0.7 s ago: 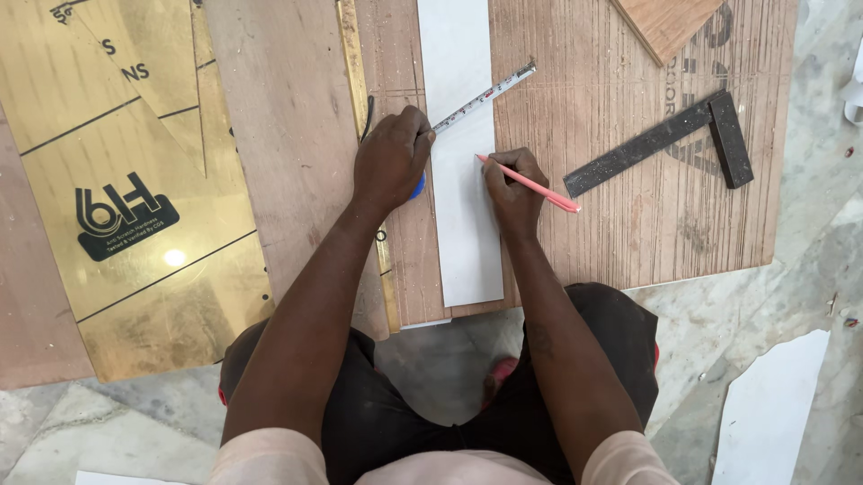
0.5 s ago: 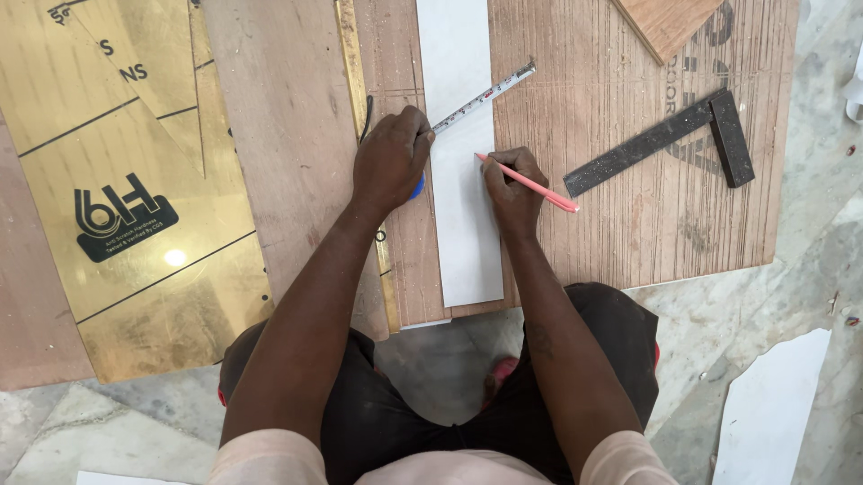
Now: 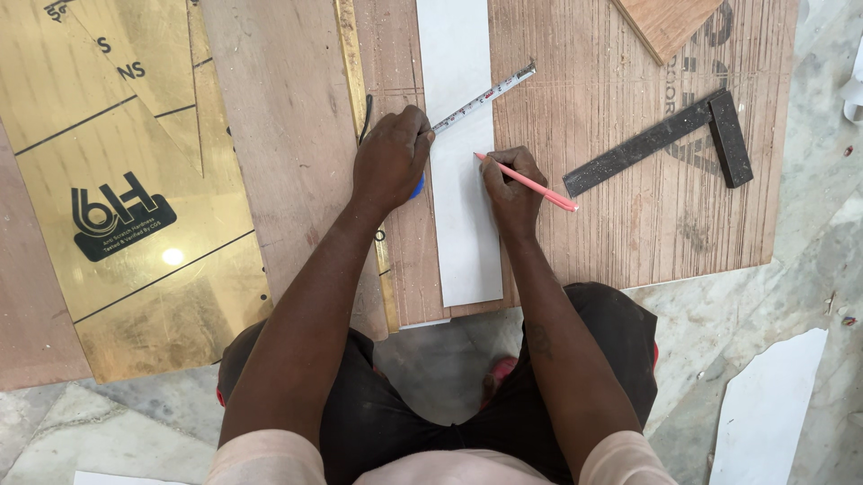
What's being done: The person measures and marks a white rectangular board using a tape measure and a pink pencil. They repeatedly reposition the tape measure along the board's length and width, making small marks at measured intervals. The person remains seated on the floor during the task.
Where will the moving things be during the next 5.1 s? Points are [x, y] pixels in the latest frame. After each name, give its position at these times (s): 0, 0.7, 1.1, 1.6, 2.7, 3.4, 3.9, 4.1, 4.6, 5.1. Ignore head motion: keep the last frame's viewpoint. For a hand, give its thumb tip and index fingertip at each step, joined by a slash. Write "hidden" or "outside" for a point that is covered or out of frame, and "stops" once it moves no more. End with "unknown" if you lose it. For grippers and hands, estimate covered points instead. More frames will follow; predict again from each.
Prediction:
blue and white tape measure: [414, 183] [415, 185] [413, 184] [415, 184] [414, 185] [414, 182] [434, 236] [456, 281] [523, 341] [536, 328]
pink pencil: [526, 182] [527, 181] [539, 179] [531, 180] [527, 180] [499, 214] [526, 203] [606, 197] [660, 278] [664, 302]
left hand: [431, 132]/[422, 135] [431, 132]/[422, 135] [430, 132]/[422, 135] [430, 133]/[421, 136] [430, 132]/[421, 136] [427, 130]/[419, 133] [432, 176]/[436, 178] [462, 220]/[470, 222] [570, 288]/[566, 267] [579, 273]/[565, 271]
right hand: [487, 158]/[489, 165] [488, 158]/[491, 166] [498, 158]/[501, 165] [490, 159]/[493, 167] [488, 158]/[492, 166] [491, 182]/[502, 169] [512, 174]/[513, 163] [564, 185]/[551, 188] [624, 266]/[616, 260] [612, 285]/[614, 273]

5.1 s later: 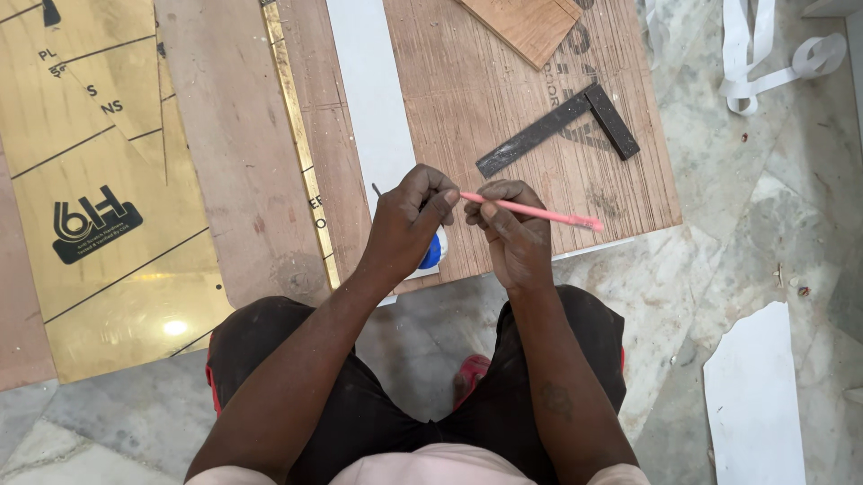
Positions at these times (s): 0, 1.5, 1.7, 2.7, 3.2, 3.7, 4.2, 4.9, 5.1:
blue and white tape measure: [431, 249] [280, 246] [280, 245] [374, 256] [412, 217] [411, 306] [407, 270] hidden hidden
pink pencil: [530, 210] [350, 246] [348, 245] [419, 249] [436, 230] [445, 310] [428, 456] hidden hidden
left hand: [453, 192]/[449, 198] [270, 195]/[266, 191] [273, 193]/[268, 191] [390, 176]/[376, 174] [431, 219]/[425, 208] [422, 308]/[419, 281] [438, 434]/[412, 369] unknown
right hand: [490, 207]/[491, 198] [326, 248]/[318, 240] [327, 249]/[318, 241] [372, 267]/[386, 215] [399, 252]/[423, 197] [417, 342]/[406, 292] outside/[379, 455] unknown

